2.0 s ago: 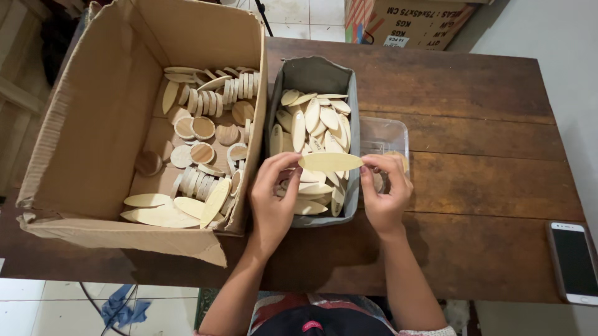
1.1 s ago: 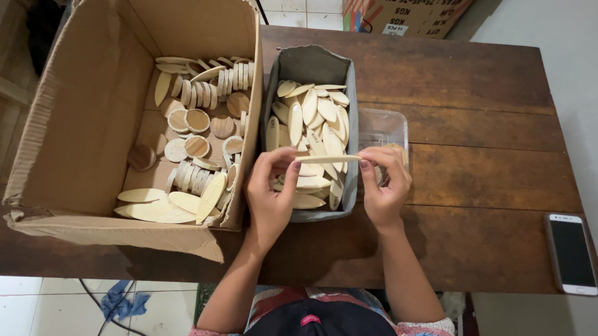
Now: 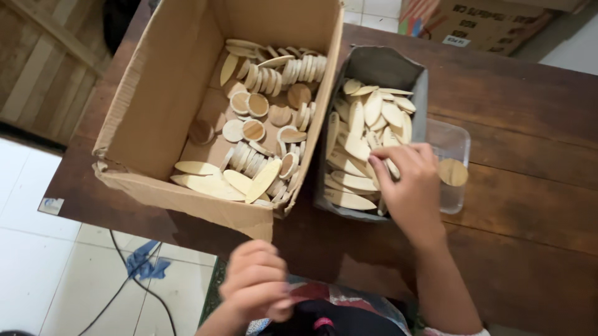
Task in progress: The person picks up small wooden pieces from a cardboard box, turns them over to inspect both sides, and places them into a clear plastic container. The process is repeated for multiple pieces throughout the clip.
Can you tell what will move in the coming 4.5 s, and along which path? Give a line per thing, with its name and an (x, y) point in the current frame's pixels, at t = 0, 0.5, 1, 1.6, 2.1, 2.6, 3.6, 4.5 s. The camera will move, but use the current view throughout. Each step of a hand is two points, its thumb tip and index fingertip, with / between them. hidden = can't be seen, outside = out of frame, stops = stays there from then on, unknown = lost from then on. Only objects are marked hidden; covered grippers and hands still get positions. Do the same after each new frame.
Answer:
pale oval wooden piece: (391, 165) (394, 148) stops
round wooden disc with dark spot: hidden hidden hidden (404, 182) (386, 164) (386, 164) (391, 170) (393, 166)
left hand: (290, 302)/(290, 287) (260, 130)/(270, 137) (250, 132)/(251, 143) (381, 188)/(392, 158) (372, 176)/(368, 147) (374, 178)/(366, 145) (374, 171)/(379, 163) (385, 184)/(372, 156)
right hand: (372, 160)/(372, 157) (398, 176)/(398, 165) (410, 186)/(407, 176) (467, 188)/(446, 154) (388, 181)/(405, 150) (387, 183)/(404, 152) (406, 174)/(409, 169) (399, 180)/(414, 161)

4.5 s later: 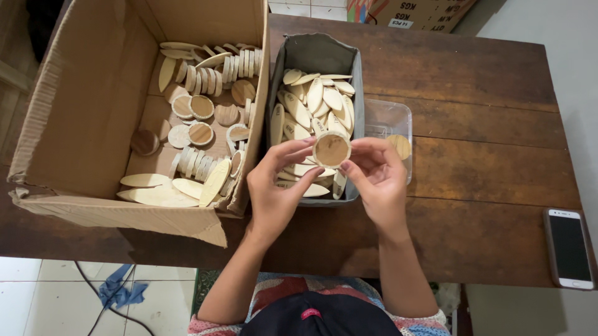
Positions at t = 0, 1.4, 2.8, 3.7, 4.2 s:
round wooden disc with dark spot: (332, 149) (415, 137) (390, 146) (400, 146) (400, 146)
round wooden disc: (200, 133) (200, 133) (202, 134) (221, 90) (337, 167)
left hand: (327, 168)/(308, 142) (315, 188)/(299, 157) (203, 132)/(191, 115) (218, 96)/(211, 81) (312, 167)/(325, 164)
right hand: (343, 163)/(354, 142) (412, 152)/(425, 136) (390, 161)/(395, 150) (369, 172)/(373, 162) (330, 172)/(342, 140)

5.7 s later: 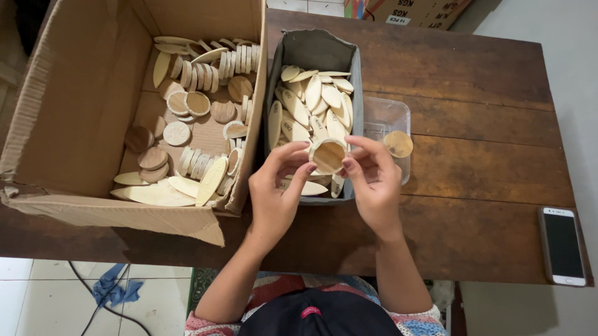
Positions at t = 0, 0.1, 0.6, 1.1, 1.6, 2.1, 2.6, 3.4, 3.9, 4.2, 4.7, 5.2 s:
round wooden disc: (329, 156) (330, 156) (329, 163) (325, 162) (329, 159) (330, 153) (348, 162) (371, 162) stops
round wooden disc: hidden hidden hidden hidden hidden hidden hidden hidden hidden hidden (183, 148) (201, 92)
left hand: (312, 162)/(306, 144) (313, 164)/(310, 146) (318, 150)/(318, 143) (317, 148)/(318, 140) (332, 178)/(319, 137) (323, 166)/(314, 138) (332, 166)/(328, 152) (309, 175)/(311, 166) (207, 221)/(212, 214) (170, 129)/(176, 121) (173, 175)/(194, 147) (204, 120)/(210, 79)
right hand: (347, 157)/(348, 138) (349, 155)/(348, 137) (345, 155)/(342, 147) (339, 155)/(340, 151) (339, 158)/(345, 145) (350, 154)/(348, 143) (338, 181)/(356, 146) (370, 177)/(374, 160) (378, 161)/(379, 152) (390, 148)/(389, 137) (399, 164)/(406, 149) (417, 167)/(418, 154)

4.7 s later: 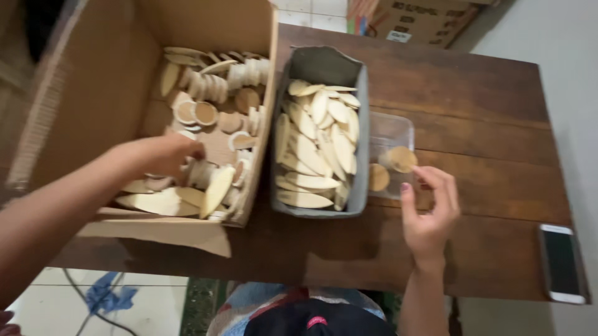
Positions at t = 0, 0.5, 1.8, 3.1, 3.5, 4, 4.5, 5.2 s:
round wooden disc: (190, 159) (215, 108) (331, 177) (344, 181) (342, 187) (345, 185) (340, 169) (343, 175)
left hand: (179, 186)/(201, 158) (217, 136)/(225, 96) (317, 187)/(316, 161) (341, 198)/(332, 166) (340, 200)/(331, 169) (340, 182)/(337, 173) (322, 170)/(324, 162) (330, 190)/(325, 169)
right hand: (407, 183)/(415, 169) (426, 187)/(426, 174) (343, 186)/(352, 160) (346, 181)/(357, 163) (359, 171)/(355, 167) (357, 169)/(352, 169) (360, 170)/(353, 163) (337, 196)/(355, 174)

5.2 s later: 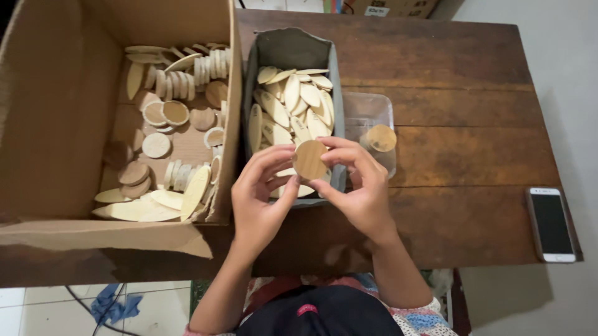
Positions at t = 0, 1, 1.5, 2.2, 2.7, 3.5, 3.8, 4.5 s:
round wooden disc: (311, 160) (380, 137) stops
round wooden disc: hidden hidden hidden (243, 176) (308, 182) (311, 181) (311, 180) (310, 175)
left hand: (299, 177)/(291, 155) (250, 253)/(253, 247) (151, 188)/(180, 151) (268, 211)/(245, 148) (314, 203)/(297, 154) (318, 199)/(304, 160) (317, 198)/(299, 159) (303, 187)/(295, 153)
right hand: (307, 182)/(322, 157) (380, 153)/(386, 130) (396, 154)/(401, 133) (358, 156)/(361, 140) (323, 157)/(313, 153) (310, 157)/(306, 158) (309, 163)/(307, 159) (316, 172)/(303, 153)

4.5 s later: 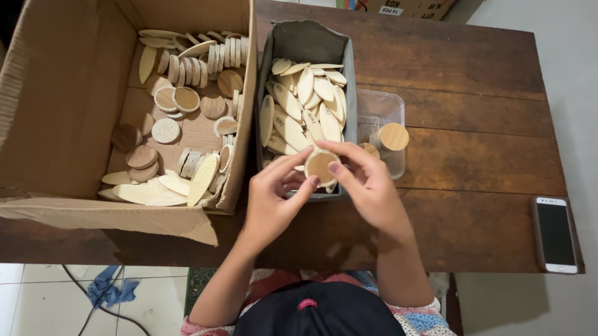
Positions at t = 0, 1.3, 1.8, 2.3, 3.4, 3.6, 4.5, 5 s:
round wooden disc: (322, 168) (323, 157) (326, 161) (329, 167) (371, 152) (366, 154) stops
round wooden disc with pale rim: (186, 99) (186, 99) (186, 99) (186, 99) (186, 99) (186, 99) (185, 104) (244, 100)
left hand: (314, 180)/(309, 145) (318, 172)/(304, 151) (322, 178)/(307, 154) (318, 171)/(315, 172) (255, 248)/(240, 228) (232, 247)/(216, 231) (183, 109)/(180, 98) (250, 125)/(229, 78)
right hand: (330, 165)/(317, 145) (341, 162)/(341, 141) (338, 167)/(343, 144) (340, 167)/(349, 160) (366, 169)/(376, 136) (364, 171)/(368, 140) (387, 162)/(390, 152) (373, 149)/(372, 133)

